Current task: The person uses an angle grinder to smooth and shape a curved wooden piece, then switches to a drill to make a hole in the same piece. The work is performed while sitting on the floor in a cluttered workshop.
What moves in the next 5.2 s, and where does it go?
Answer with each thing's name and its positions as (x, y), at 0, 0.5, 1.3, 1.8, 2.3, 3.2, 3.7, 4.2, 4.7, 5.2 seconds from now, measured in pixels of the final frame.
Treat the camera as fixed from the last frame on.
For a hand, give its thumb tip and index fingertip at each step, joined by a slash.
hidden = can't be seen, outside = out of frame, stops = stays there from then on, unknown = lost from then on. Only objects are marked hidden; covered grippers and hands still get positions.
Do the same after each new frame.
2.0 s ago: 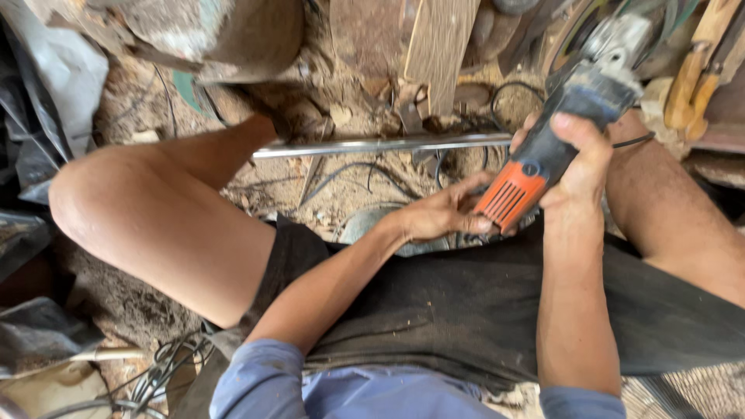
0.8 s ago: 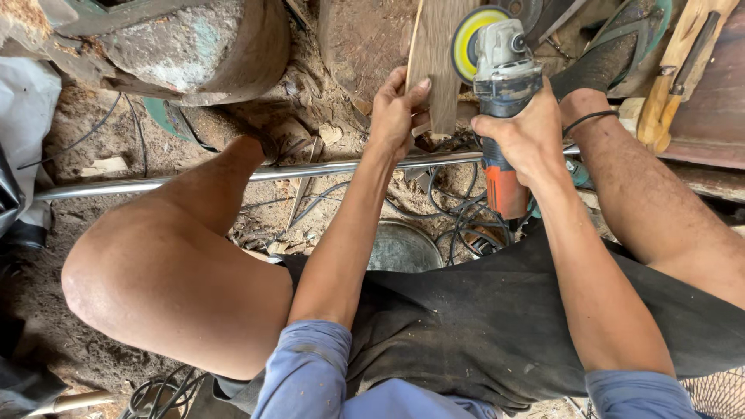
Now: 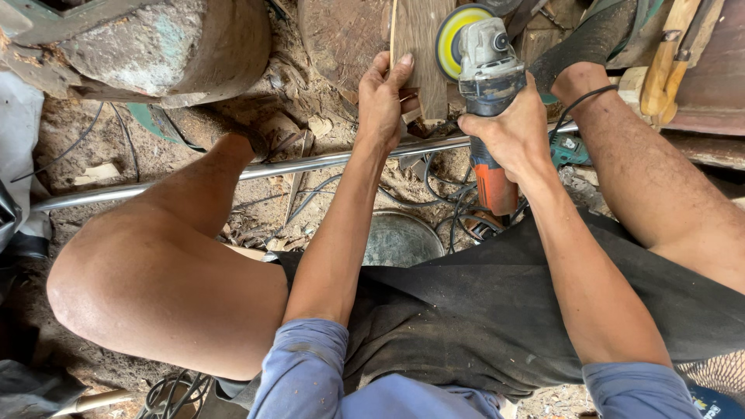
orange and black angle grinder: (491, 105) (491, 105) (505, 104) (497, 111) (494, 112) (494, 113) (495, 113) (523, 110) (500, 115) (498, 118)
flat wooden piece with curved notch: (419, 52) (419, 55) (425, 55) (424, 59) (424, 60) (428, 59) stops
left hand: (408, 59)/(413, 57) (409, 58)/(414, 56) (409, 60)/(412, 58) (414, 63)/(411, 60) stops
right hand: (463, 125)/(491, 84) (462, 123)/(492, 82) (473, 124)/(506, 84) (469, 128)/(505, 89) (467, 129)/(508, 87) (469, 128)/(508, 92) (470, 127)/(509, 88) (492, 125)/(531, 88) (479, 133)/(522, 87) (477, 135)/(520, 90)

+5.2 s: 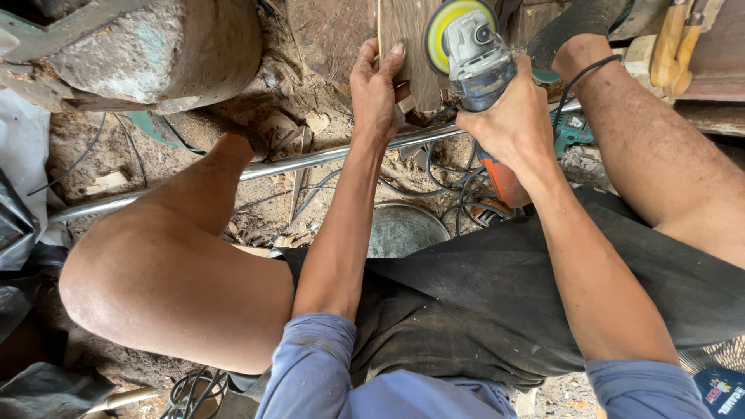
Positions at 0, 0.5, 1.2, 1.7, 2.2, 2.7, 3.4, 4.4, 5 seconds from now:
orange and black angle grinder: (485, 98) (484, 98) (483, 92) (484, 91) (514, 80) (489, 88) (518, 75) (487, 91) (487, 92)
left hand: (400, 51)/(399, 42) (401, 50)/(399, 43) (402, 51)/(400, 40) (405, 51)/(403, 40) (406, 40)/(396, 36) (410, 38)/(401, 25) (409, 36)/(398, 23) (411, 34)/(405, 24) (411, 33)/(406, 24)
right hand: (465, 118)/(507, 66) (461, 117)/(506, 67) (460, 110)/(506, 67) (462, 110)/(508, 66) (483, 101)/(498, 78) (468, 107)/(496, 79) (489, 89)/(528, 55) (468, 108)/(516, 58) (467, 114)/(513, 65)

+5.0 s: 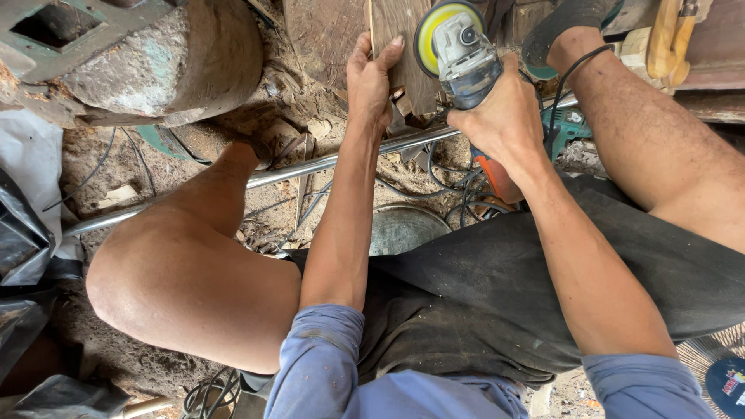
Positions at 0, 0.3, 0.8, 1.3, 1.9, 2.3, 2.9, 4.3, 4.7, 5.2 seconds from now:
right hand: (456, 118)/(498, 67) (457, 117)/(499, 67) (466, 119)/(499, 76) (459, 120)/(480, 87) (464, 116)/(496, 74) (457, 115)/(496, 71) stops

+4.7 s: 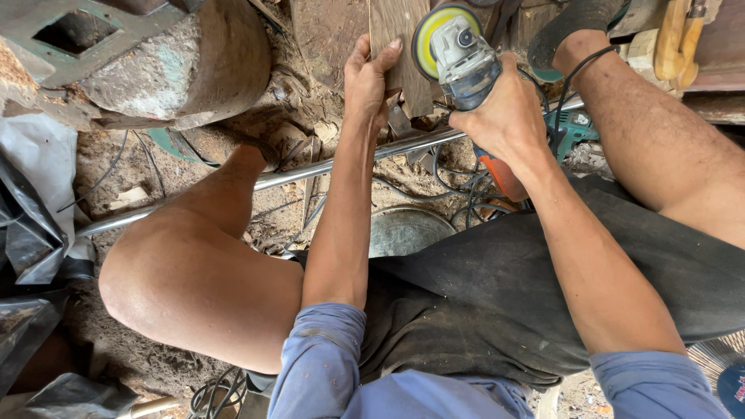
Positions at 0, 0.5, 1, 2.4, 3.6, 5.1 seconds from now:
right hand: (458, 119)/(500, 66) (458, 119)/(498, 66) (460, 119)/(500, 66) (462, 120)/(492, 80) (458, 119)/(497, 72) (459, 119)/(495, 67)

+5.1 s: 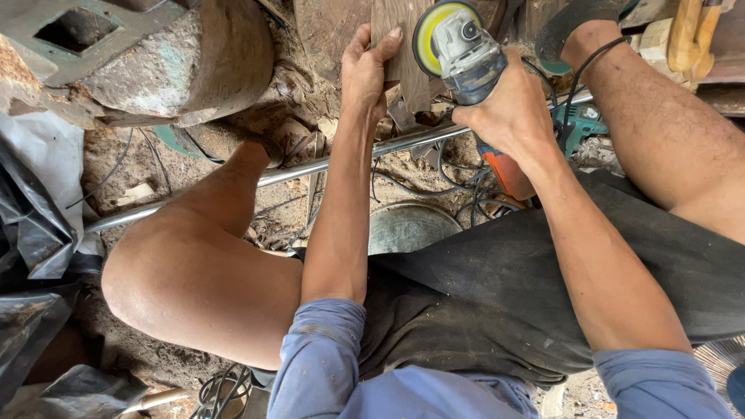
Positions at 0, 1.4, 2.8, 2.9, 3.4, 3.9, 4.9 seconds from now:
orange and black angle grinder: (480, 90) (497, 84) (477, 89) (477, 90) (475, 89) (500, 76) (479, 88)
right hand: (459, 115)/(495, 62) (476, 108)/(512, 59) (457, 113)/(496, 62) (458, 114)/(493, 63) (456, 114)/(497, 61) (473, 108)/(510, 50) (460, 113)/(493, 64)

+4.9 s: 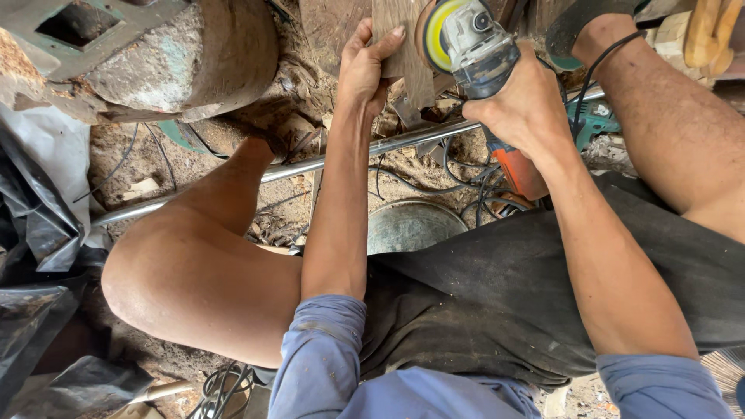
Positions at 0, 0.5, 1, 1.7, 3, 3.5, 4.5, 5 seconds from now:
orange and black angle grinder: (490, 83) (485, 83) (484, 85) (481, 83) (475, 94) (482, 94) (482, 86) (483, 80)
right hand: (470, 108)/(504, 58) (465, 109)/(503, 55) (463, 110)/(497, 58) (461, 106)/(500, 57) (460, 124)/(500, 69) (466, 125)/(496, 75) (464, 114)/(493, 66) (462, 108)/(496, 61)

